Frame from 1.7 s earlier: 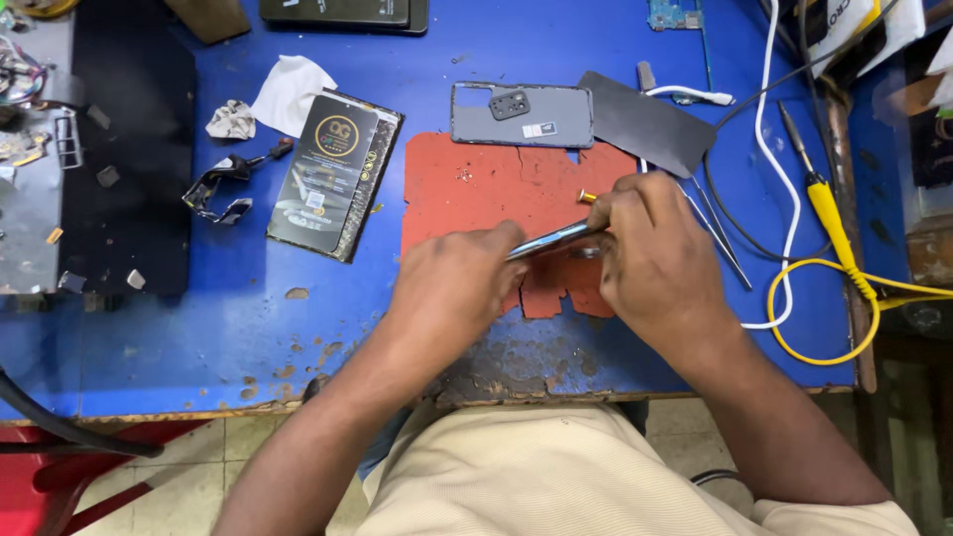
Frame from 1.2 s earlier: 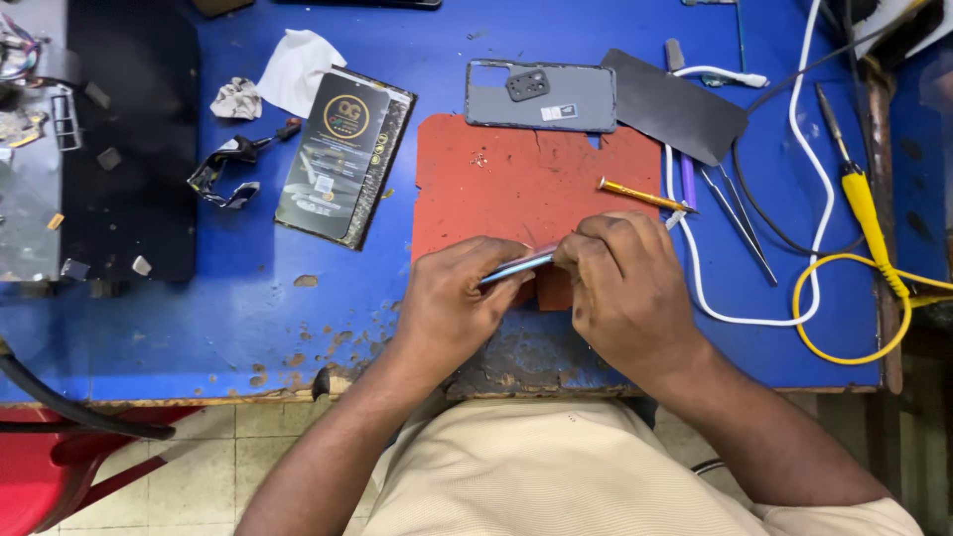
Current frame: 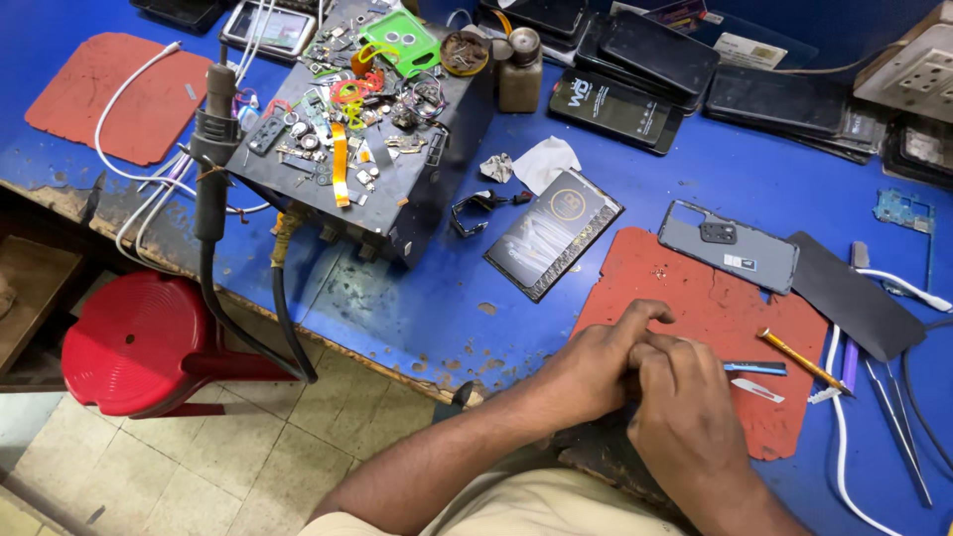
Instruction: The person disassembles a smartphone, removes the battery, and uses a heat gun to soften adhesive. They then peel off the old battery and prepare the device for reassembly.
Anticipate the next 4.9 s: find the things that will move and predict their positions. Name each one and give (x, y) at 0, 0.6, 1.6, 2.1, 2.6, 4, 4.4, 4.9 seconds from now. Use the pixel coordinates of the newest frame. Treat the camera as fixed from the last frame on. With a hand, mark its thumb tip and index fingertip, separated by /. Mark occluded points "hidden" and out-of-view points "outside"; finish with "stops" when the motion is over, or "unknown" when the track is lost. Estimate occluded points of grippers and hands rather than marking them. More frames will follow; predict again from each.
smartphone chassis with circuit board: (734, 366) (680, 335) (719, 357) (728, 350) (707, 370) (644, 385) (645, 375) (647, 372)
blue-grey phone mid-frame: (742, 366) (680, 333) (719, 357) (728, 350) (707, 371) (630, 379) (632, 370) (635, 366)
left hand: (640, 376)/(663, 315) (669, 357)/(673, 323) (704, 373)/(708, 344) (713, 373)/(722, 341) (708, 376)/(721, 347) (609, 416)/(649, 341) (595, 403)/(618, 354) (599, 399)/(616, 354)
right hand: (655, 382)/(641, 353) (705, 352)/(730, 334) (752, 366)/(776, 353) (775, 363)/(795, 349) (741, 374)/(742, 359) (665, 439)/(672, 380) (677, 438)/(669, 391) (670, 421)/(665, 387)

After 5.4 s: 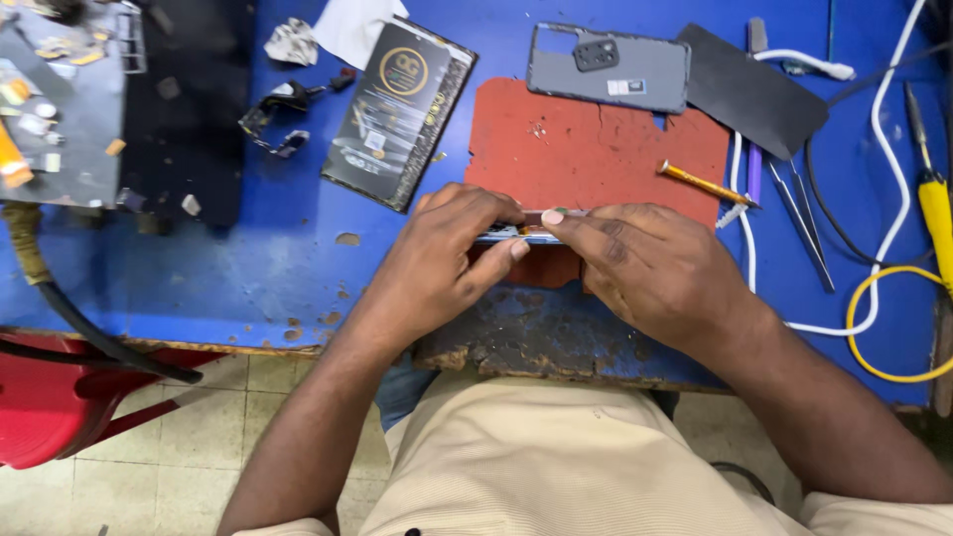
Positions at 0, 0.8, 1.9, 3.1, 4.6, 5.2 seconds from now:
smartphone chassis with circuit board: (529, 232) (522, 249) (544, 244) (544, 253) (522, 245) (501, 237)
blue-grey phone mid-frame: (524, 237) (526, 245) (532, 245) (531, 253) (514, 247) (487, 258)
white battery with yellow edges: hidden hidden (552, 241) (555, 252) (528, 251) hidden
left hand: (522, 251)/(516, 220) (534, 262)/(528, 226) (500, 295)/(505, 237) (486, 305)/(497, 245) (494, 296)/(489, 229) (482, 299)/(483, 220)
right hand: (588, 257)/(554, 217) (575, 286)/(511, 215) (565, 294)/(548, 267) (562, 260)/(583, 212) (549, 254)/(542, 235) (531, 285)/(513, 277)

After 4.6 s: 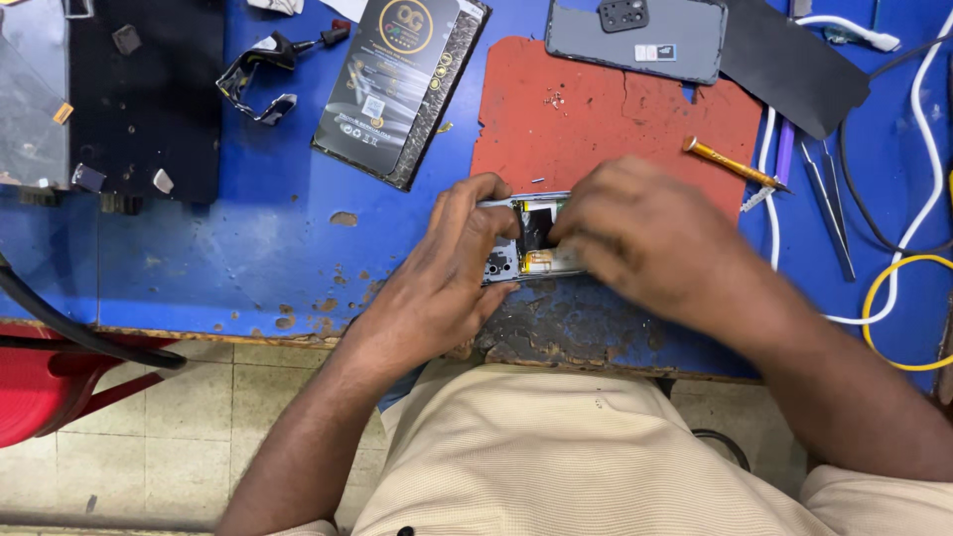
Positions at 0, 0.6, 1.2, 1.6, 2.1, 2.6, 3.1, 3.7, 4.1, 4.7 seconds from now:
smartphone chassis with circuit board: (545, 238) (522, 229) (496, 261) (535, 243) (554, 230) (554, 230) (554, 230) (554, 230) (554, 230) (572, 222)
blue-grey phone mid-frame: (533, 238) (505, 248) (492, 262) (525, 242) (489, 143) (420, 75) stops
white battery with yellow edges: (554, 247) hidden hidden (570, 234) (570, 234) (570, 234) (570, 234) (570, 234) (570, 234) (584, 217)
red-handled screwdriver: hidden hidden hidden hidden hidden hidden hidden hidden (628, 319) (776, 258)
left hand: (510, 291)/(512, 222) (498, 293)/(506, 212) (498, 291)/(500, 202) (512, 298)/(500, 201) (467, 218)/(415, 123) (23, 326)/outside outside (108, 306)/(78, 282) (503, 331)/(494, 297) (536, 284)/(540, 174)
right hand: (573, 249)/(567, 229) (553, 282)/(534, 272) (549, 275)/(523, 270) (583, 249)/(552, 224) (659, 212)/(699, 109) (664, 184)/(665, 146) (677, 234)/(667, 212) (565, 336)/(564, 295) (622, 347)/(599, 283) (764, 264)/(766, 226)

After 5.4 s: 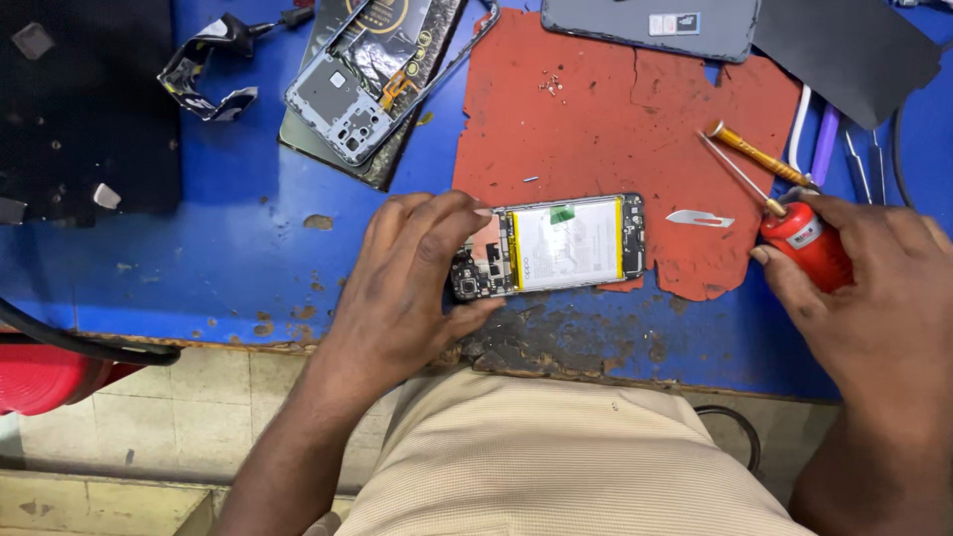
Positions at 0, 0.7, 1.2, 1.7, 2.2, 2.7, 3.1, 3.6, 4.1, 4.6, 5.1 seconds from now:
smartphone chassis with circuit board: (548, 246) (553, 228) (519, 262) (552, 244) (527, 243) (505, 237) (508, 238) (514, 236) (523, 255) (519, 227) (530, 276)
white battery with yellow edges: (567, 244) (589, 249) (526, 313) (548, 293) (542, 305) (525, 295) (535, 301) (541, 303) (561, 327) (543, 352) (544, 385)
red-handled screwdriver: (801, 241) (884, 297) stops
left hand: (494, 304)/(477, 211) (499, 296)/(447, 153) (540, 286)/(561, 240) (554, 295)/(571, 245) (476, 242)/(561, 209) (418, 207)/(539, 184) (426, 227)/(545, 194) (436, 232)/(548, 200) (441, 233)/(558, 220) (449, 239)/(550, 216) (463, 331)/(555, 215)
right hand: (764, 257)/(817, 212) (573, 304)/(608, 204) (590, 256)/(586, 235) (596, 249)/(601, 236) (552, 280)/(600, 260) (556, 283)/(584, 239) (574, 255)/(596, 244) (543, 288)/(595, 242) (569, 288)/(600, 291) (570, 307)/(617, 317) (575, 330)/(610, 341)

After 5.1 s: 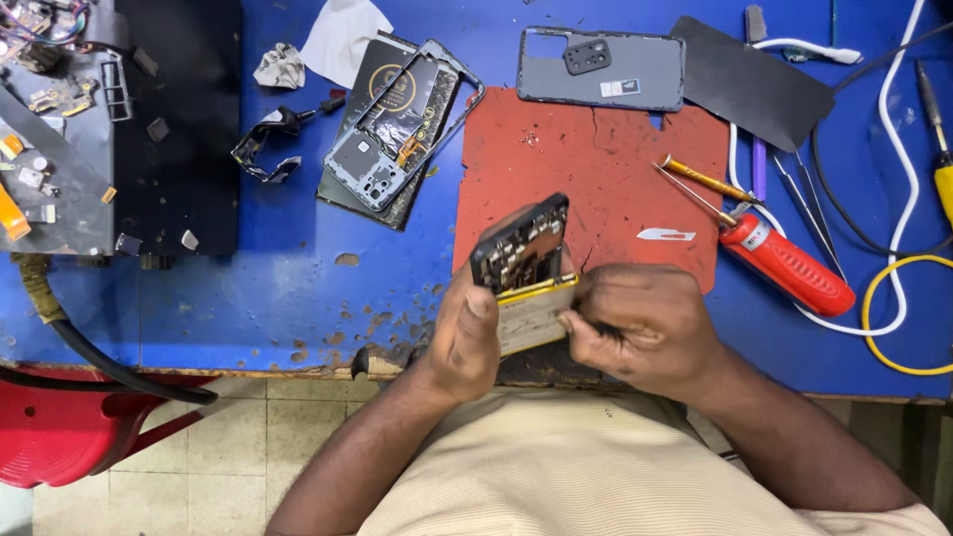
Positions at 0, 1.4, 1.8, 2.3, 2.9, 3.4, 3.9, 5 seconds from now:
smartphone chassis with circuit board: (521, 261) (463, 258) (470, 252) (506, 260) (523, 276) (532, 274) (532, 279) (482, 227)
white battery with yellow edges: (533, 314) (523, 316) (614, 189) (585, 172) stops
left hand: (475, 299)/(539, 228) (398, 307)/(476, 207) (383, 228)/(511, 213) (439, 228)/(536, 216) (471, 237)/(547, 226) (497, 251)/(552, 259) (487, 238)/(558, 245) (410, 215)/(505, 179)
right hand: (564, 319)/(593, 325) (550, 335)/(593, 313) (633, 188)/(657, 136) (601, 220)/(604, 198) (530, 259)/(526, 237) (540, 267)/(549, 245) (533, 265)/(547, 237) (512, 340)/(528, 269)

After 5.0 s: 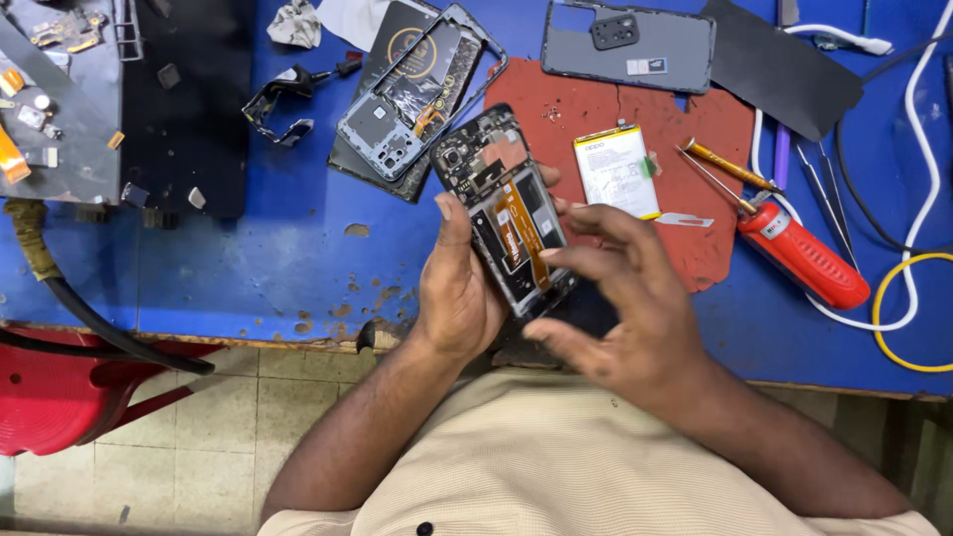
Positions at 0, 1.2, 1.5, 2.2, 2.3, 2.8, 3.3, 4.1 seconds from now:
smartphone chassis with circuit board: (505, 213) (553, 202) (587, 169) (607, 176) (604, 183) (515, 308) (484, 285) (466, 284)
white battery with yellow edges: (616, 174) (616, 174) (616, 174) (616, 174) (616, 174) (616, 174) (616, 174) (628, 131)
yellow-backed display panel: hidden (494, 221) (490, 217) (346, 226) stops
left hand: (434, 196)/(529, 166) (512, 272)/(499, 178) (487, 250)/(474, 162) (316, 208)/(309, 157) (317, 195)/(310, 146) (458, 353)/(457, 225) (437, 336)/(420, 217) (416, 335)/(409, 218)
right hand: (530, 329)/(553, 257) (596, 298)/(588, 238) (648, 232)/(635, 179) (653, 241)/(649, 180) (655, 245)/(648, 186) (600, 299)/(583, 269) (661, 224)/(674, 217) (571, 213)/(566, 194)

